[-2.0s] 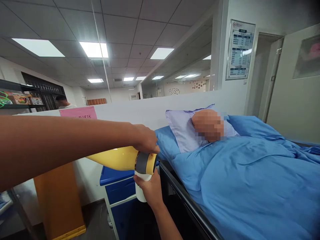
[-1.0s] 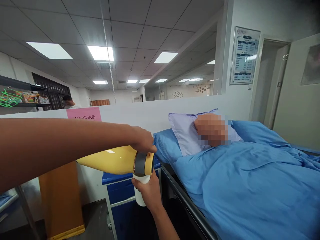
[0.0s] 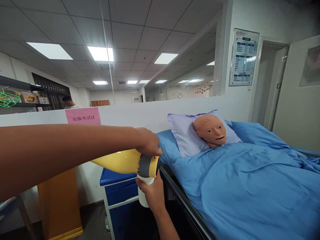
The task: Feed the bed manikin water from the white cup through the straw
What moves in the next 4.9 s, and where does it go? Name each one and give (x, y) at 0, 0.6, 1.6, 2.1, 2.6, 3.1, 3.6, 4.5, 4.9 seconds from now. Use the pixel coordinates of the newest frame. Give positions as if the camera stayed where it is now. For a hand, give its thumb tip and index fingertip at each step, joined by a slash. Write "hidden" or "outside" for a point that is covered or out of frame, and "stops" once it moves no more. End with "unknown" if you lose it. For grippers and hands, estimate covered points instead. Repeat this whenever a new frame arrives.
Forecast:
yellow thermos jug: (125, 162) (113, 162) (113, 150) (113, 149) (112, 148) (112, 148) hidden hidden hidden
white cup with straw: (144, 191) (149, 187) (151, 183) (156, 178) (193, 176) (235, 159) (232, 151) (235, 151) (235, 152)
yellow cloth: hidden (133, 157) (133, 157) (133, 157) (136, 155) (164, 158) (204, 140) (206, 146) (208, 146)
left hand: (162, 153)/(150, 150) (116, 124)/(112, 135) (104, 131)/(105, 140) unknown
right hand: (138, 178)/(145, 168) (143, 180)/(147, 173) (146, 176)/(152, 173) (153, 174)/(157, 171) (188, 170)/(192, 168) (226, 152)/(235, 150) (226, 144)/(230, 143) (232, 145)/(230, 144) (232, 147)/(230, 145)

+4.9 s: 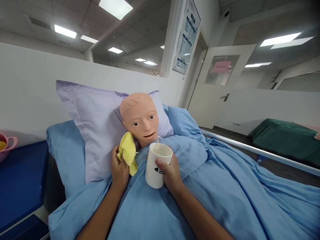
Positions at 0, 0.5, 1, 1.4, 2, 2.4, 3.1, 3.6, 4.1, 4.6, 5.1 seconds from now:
right hand: (154, 158)/(155, 148) (154, 159)/(154, 149) (156, 157)/(151, 152) (161, 152)/(154, 151) (166, 149)/(158, 146) (164, 152)/(158, 150) (162, 157)/(158, 150) stops

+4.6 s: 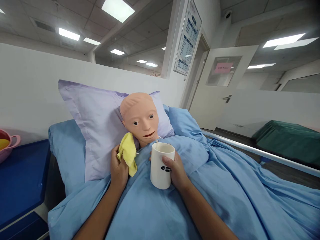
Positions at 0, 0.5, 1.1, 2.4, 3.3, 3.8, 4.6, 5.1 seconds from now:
white cup with straw: (162, 165) (162, 166) (162, 166) hidden hidden (170, 161) stops
yellow cloth: (128, 152) (128, 152) (128, 151) (150, 140) (152, 137) (169, 136) (154, 142) (152, 140)
left hand: (127, 151)/(122, 146) (127, 150)/(122, 145) (127, 150)/(122, 145) (152, 151)/(163, 147) (158, 149)/(165, 145) (162, 143)/(173, 141) (156, 151)/(163, 148) (155, 150)/(160, 148)

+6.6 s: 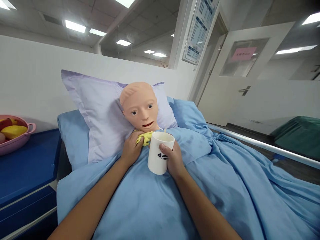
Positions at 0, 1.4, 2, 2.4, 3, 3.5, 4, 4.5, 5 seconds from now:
yellow cloth: (145, 138) (138, 146) (138, 146) (137, 145) (137, 146) (138, 145) (138, 147) (145, 141) (149, 128)
left hand: (143, 137)/(144, 134) (138, 135)/(135, 145) (137, 135)/(134, 144) (137, 135)/(133, 144) (137, 135)/(134, 144) (137, 135)/(134, 144) (134, 137)/(135, 143) (137, 144)/(139, 137) (149, 138)/(156, 135)
right hand: (159, 143)/(158, 137) (158, 140)/(154, 138) (154, 143)/(153, 140) (153, 145)/(152, 141) (155, 144)/(153, 140) (159, 143)/(157, 137) (163, 141)/(162, 134) (165, 139)/(166, 135) (166, 139)/(166, 133)

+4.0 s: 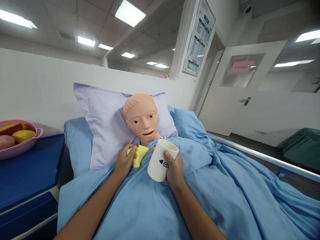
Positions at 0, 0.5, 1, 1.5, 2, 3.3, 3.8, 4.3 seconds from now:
yellow cloth: (139, 154) (146, 148) (151, 135) (156, 135) (154, 136) (150, 143) outside outside
left hand: (136, 144)/(137, 150) (139, 151)/(141, 144) (150, 146)/(157, 143) (151, 142)/(159, 138) (146, 142)/(157, 139) (149, 150)/(153, 149) outside outside

